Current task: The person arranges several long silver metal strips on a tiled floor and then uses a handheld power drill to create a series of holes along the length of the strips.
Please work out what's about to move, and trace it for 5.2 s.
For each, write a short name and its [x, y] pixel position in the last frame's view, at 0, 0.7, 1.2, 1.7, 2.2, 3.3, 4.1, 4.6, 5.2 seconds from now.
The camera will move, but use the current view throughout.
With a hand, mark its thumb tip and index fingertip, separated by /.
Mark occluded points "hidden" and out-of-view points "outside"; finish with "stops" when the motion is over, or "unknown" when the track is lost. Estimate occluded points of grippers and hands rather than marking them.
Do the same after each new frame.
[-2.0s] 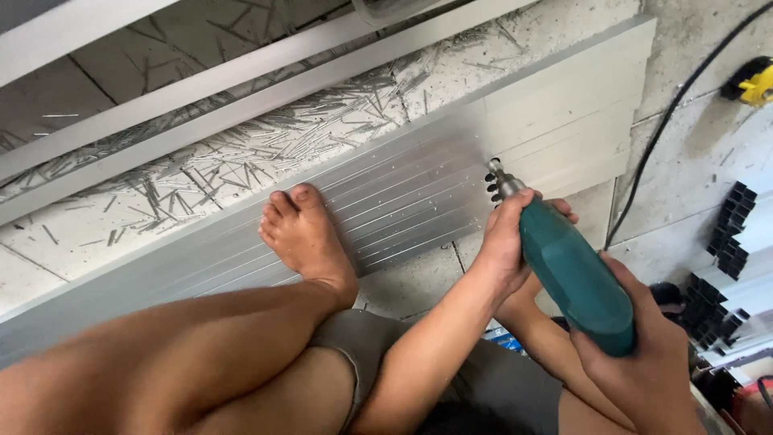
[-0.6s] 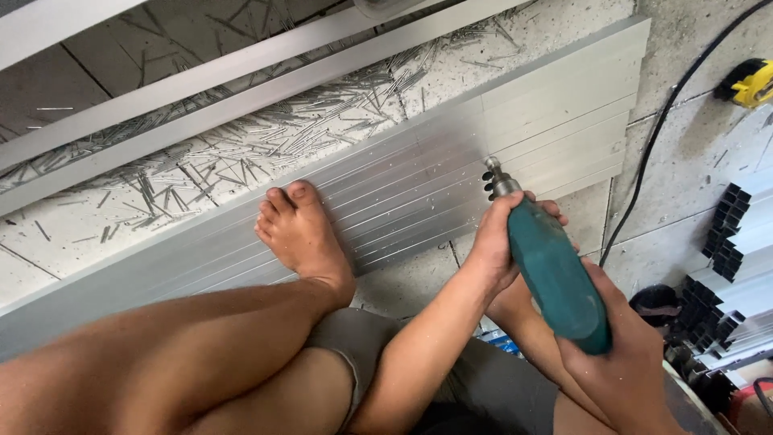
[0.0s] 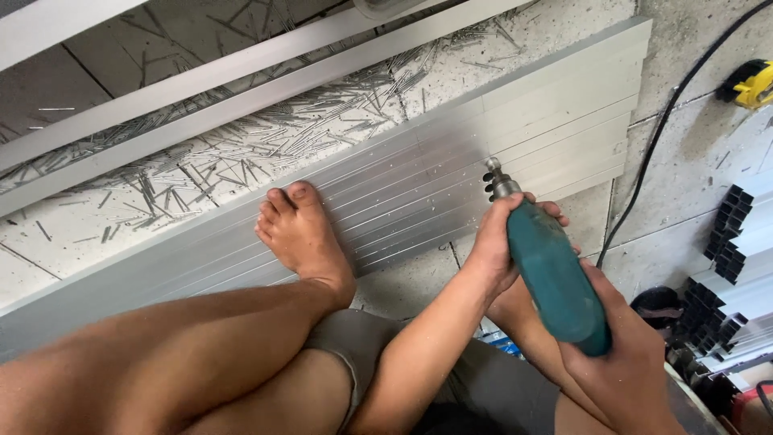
teal corded power drill: [552, 267] [548, 269] [548, 269] [564, 301] [569, 301] [567, 260] [576, 254] [580, 243] [565, 250]
left hand: [523, 193]/[534, 202] [519, 198]/[532, 205] [518, 196]/[530, 203] [563, 219]/[558, 225] [566, 222]/[557, 229] [538, 188]/[546, 191] [550, 176]/[549, 184] [539, 175]/[544, 180] [532, 179]/[537, 182]
right hand: [569, 326]/[586, 263] [560, 331]/[580, 267] [562, 330]/[583, 267] [584, 348]/[602, 304] [572, 350]/[605, 298] [580, 324]/[610, 264] [600, 318]/[609, 238] [590, 317]/[608, 221] [581, 317]/[588, 227]

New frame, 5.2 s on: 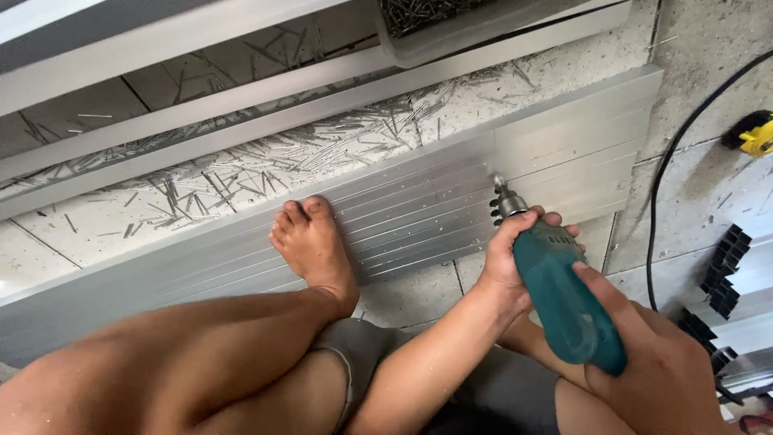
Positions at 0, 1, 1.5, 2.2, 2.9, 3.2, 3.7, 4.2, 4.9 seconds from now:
teal corded power drill: [559, 286] [557, 282] [560, 281] [552, 272] [565, 288] [571, 290] [600, 300] [608, 297] [567, 282]
left hand: [534, 215]/[539, 218] [530, 209]/[537, 214] [531, 211]/[539, 214] [525, 203]/[532, 210] [543, 214]/[542, 222] [546, 215]/[544, 221] [566, 224]/[572, 233] [586, 262]/[568, 245] [538, 213]/[543, 217]
right hand: [569, 350]/[582, 269] [594, 345]/[582, 263] [571, 349]/[581, 257] [507, 336]/[569, 259] [581, 353]/[591, 274] [580, 351]/[603, 275] [612, 366]/[636, 287] [615, 339]/[633, 300] [596, 351]/[605, 278]

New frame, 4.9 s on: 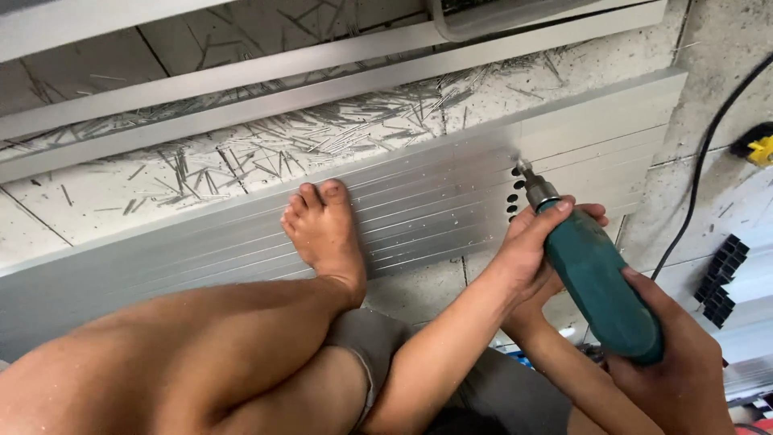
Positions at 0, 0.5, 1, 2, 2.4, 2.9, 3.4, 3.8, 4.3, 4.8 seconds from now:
teal corded power drill: [594, 275] [588, 271] [589, 267] [588, 253] [586, 263] [597, 275] [605, 262] [597, 254] [588, 254] [577, 247]
left hand: [569, 203]/[572, 209] [578, 196]/[569, 203] [568, 194]/[565, 197] [565, 179]/[563, 189] [567, 190]/[566, 197] [579, 198]/[578, 206] [580, 180]/[582, 190] [569, 174]/[570, 187] [563, 177]/[567, 187] [549, 175]/[558, 182]
right hand: [619, 346]/[632, 272] [614, 345]/[620, 264] [610, 329]/[622, 249] [616, 311]/[618, 235] [608, 324]/[619, 254] [616, 340]/[637, 268] [623, 321]/[642, 249] [614, 324]/[633, 236] [619, 326]/[627, 238] [617, 306]/[605, 229]

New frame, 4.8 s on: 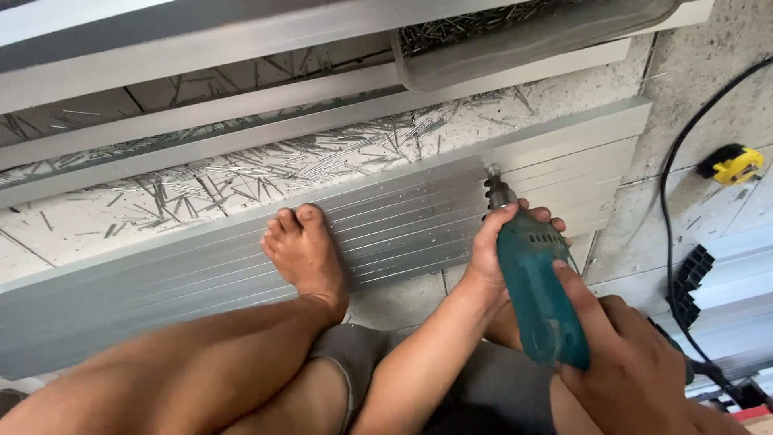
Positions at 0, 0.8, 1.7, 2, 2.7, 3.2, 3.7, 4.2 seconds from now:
teal corded power drill: [537, 278] [570, 273] [575, 280] [573, 275] [567, 277] [569, 275] stops
left hand: [515, 205]/[524, 212] [539, 198]/[542, 213] [543, 200]/[542, 210] [540, 197]/[536, 203] [538, 197]/[535, 210] [540, 197]/[536, 206] stops
right hand: [571, 335]/[561, 266] [584, 337]/[602, 257] [591, 345]/[613, 268] [586, 336]/[610, 264] [590, 353]/[608, 268] [585, 348]/[604, 264] [584, 351]/[605, 255] [579, 337]/[606, 257]

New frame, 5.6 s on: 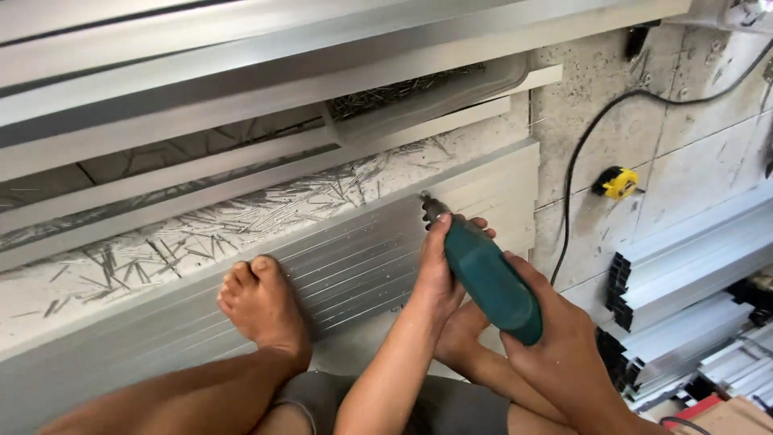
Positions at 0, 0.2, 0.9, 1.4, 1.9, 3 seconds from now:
teal corded power drill: [487, 272] [494, 279] [567, 303] outside [568, 280] [673, 337]
left hand: [449, 214]/[463, 224] [456, 219]/[468, 229] [523, 274]/[543, 276] [532, 235]/[538, 226] [434, 267]/[456, 266] [400, 329]/[392, 303]
right hand: [514, 332]/[508, 255] [519, 338]/[516, 266] [579, 367]/[606, 306] outside [560, 296]/[545, 296] [545, 283]/[543, 258]

